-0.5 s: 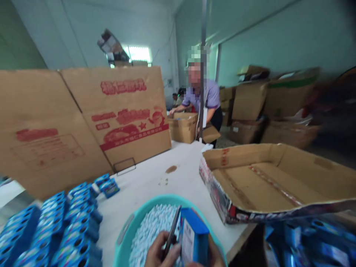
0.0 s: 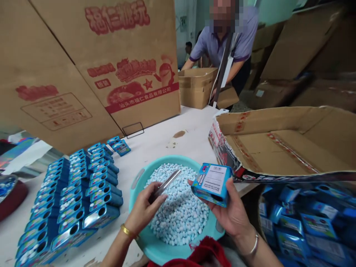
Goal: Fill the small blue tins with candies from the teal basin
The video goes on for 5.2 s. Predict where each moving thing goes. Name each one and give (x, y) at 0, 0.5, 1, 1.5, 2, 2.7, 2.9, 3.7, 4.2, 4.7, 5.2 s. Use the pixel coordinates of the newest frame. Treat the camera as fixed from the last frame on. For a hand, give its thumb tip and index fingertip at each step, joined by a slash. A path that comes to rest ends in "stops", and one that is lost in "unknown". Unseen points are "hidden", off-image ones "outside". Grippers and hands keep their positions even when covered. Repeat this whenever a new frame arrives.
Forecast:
small blue candy tin: (212, 183) (189, 197) (216, 191) (216, 184) (210, 180) (193, 187) (195, 186) (198, 177) (193, 183) stops
narrow metal scoop: (166, 184) (175, 191) (160, 179) (171, 197) (175, 192) (178, 181) (177, 177) (176, 206) (174, 180) (183, 180) (164, 172)
left hand: (166, 195)/(165, 189) (188, 209)/(178, 201) (151, 188)/(156, 183) (167, 208)/(173, 201) (165, 201)/(168, 193) (178, 182)/(167, 190) (172, 175)/(164, 184) (173, 211)/(177, 206) (162, 181)/(165, 181) (168, 185)/(169, 188) (155, 174)/(157, 175)
right hand: (230, 176)/(208, 168) (209, 197)/(206, 173) (217, 182)/(216, 176) (220, 179)/(218, 171) (211, 187)/(215, 171) (196, 196)/(189, 179) (197, 195)/(192, 177) (199, 186)/(202, 172) (198, 192)/(193, 177) (198, 194)/(192, 177) (198, 192)/(195, 176)

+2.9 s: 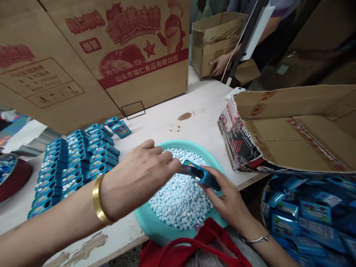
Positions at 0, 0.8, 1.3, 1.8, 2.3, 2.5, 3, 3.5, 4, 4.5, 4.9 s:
small blue candy tin: (202, 176) (206, 167) (201, 173) (200, 173) (202, 172) (204, 168) (201, 173) (200, 175) (203, 168) (202, 169) (199, 171)
narrow metal scoop: (186, 170) (179, 193) (180, 170) (191, 172) (167, 158) (169, 162) (178, 179) (193, 170) (185, 175) (178, 178) (193, 170)
left hand: (180, 168)/(169, 177) (176, 198)/(180, 193) (166, 172)/(169, 170) (173, 178)/(174, 180) (156, 160)/(159, 161) (173, 185)/(176, 186) (164, 182)/(169, 178) (177, 174)/(175, 183) (174, 188)/(178, 188) (165, 183)/(170, 179) (174, 169)/(175, 176)
right hand: (204, 185)/(200, 167) (207, 177)/(212, 161) (205, 182)/(201, 166) (205, 184)/(200, 167) (205, 182)/(203, 166) (205, 179)/(208, 164) (205, 182)/(203, 166) (204, 184)/(197, 168) (205, 178)/(209, 163) (205, 179)/(205, 164) (204, 182)/(199, 166)

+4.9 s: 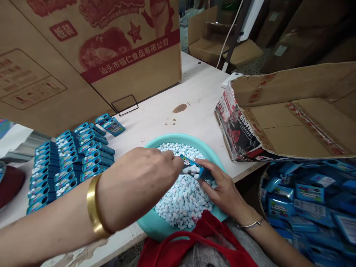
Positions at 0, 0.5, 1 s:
narrow metal scoop: (189, 170) (173, 161) (186, 194)
left hand: (169, 170)/(170, 178) (161, 165)/(164, 165) (175, 199)/(178, 192)
right hand: (202, 179)/(196, 162) (203, 176)/(202, 159) (202, 175)/(202, 160)

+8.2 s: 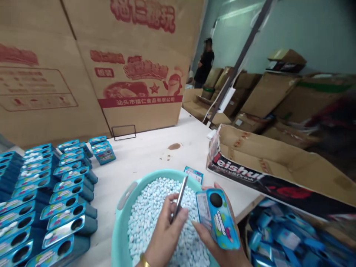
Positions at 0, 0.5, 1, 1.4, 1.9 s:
narrow metal scoop: (180, 197) (163, 194) (176, 244) (171, 216) (190, 215)
small blue candy tin: (217, 218) (250, 226) (233, 220) (220, 208) (195, 216)
left hand: (187, 207)/(185, 201) (151, 205)/(156, 202) (171, 257)/(178, 248) (159, 229)/(165, 218) (184, 222)/(184, 224)
right hand: (196, 219)/(215, 189) (269, 225)/(235, 199) (259, 218)/(224, 197) (217, 213)/(218, 193) (202, 225)/(196, 208)

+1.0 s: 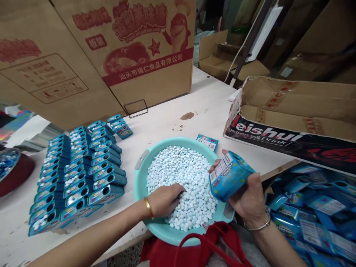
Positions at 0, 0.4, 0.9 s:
narrow metal scoop: (181, 193) (171, 173) (181, 171)
small blue candy tin: (230, 176) (219, 167) (194, 173)
left hand: (177, 201)/(183, 195) (160, 182)/(167, 175) (174, 176)/(176, 178)
right hand: (258, 174)/(225, 157) (215, 171)/(221, 153) (201, 180)/(194, 167)

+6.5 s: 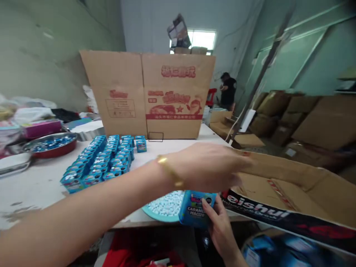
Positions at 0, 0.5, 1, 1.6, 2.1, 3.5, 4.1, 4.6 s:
narrow metal scoop: hidden (173, 178) (160, 165) hidden hidden (172, 157) (167, 189) (174, 164)
small blue candy tin: (197, 208) (212, 204) (204, 189) (203, 187) (202, 179) (189, 173) (193, 172) (183, 175)
shallow cardboard box with black printed sides: (286, 197) (260, 180) stops
left hand: (218, 161)/(228, 165) (165, 176)/(173, 174) (155, 164)/(155, 167) (166, 188)/(172, 190) (169, 192)/(173, 190) (165, 157)/(167, 159) (164, 192)/(171, 191) (166, 161)/(169, 165)
right hand: (201, 197)/(198, 188) (216, 201)/(217, 190) (208, 183)/(210, 182) (208, 180)/(211, 180) (204, 174)/(210, 174) (187, 178)/(191, 170) (191, 176)/(198, 170) (184, 181)/(184, 170)

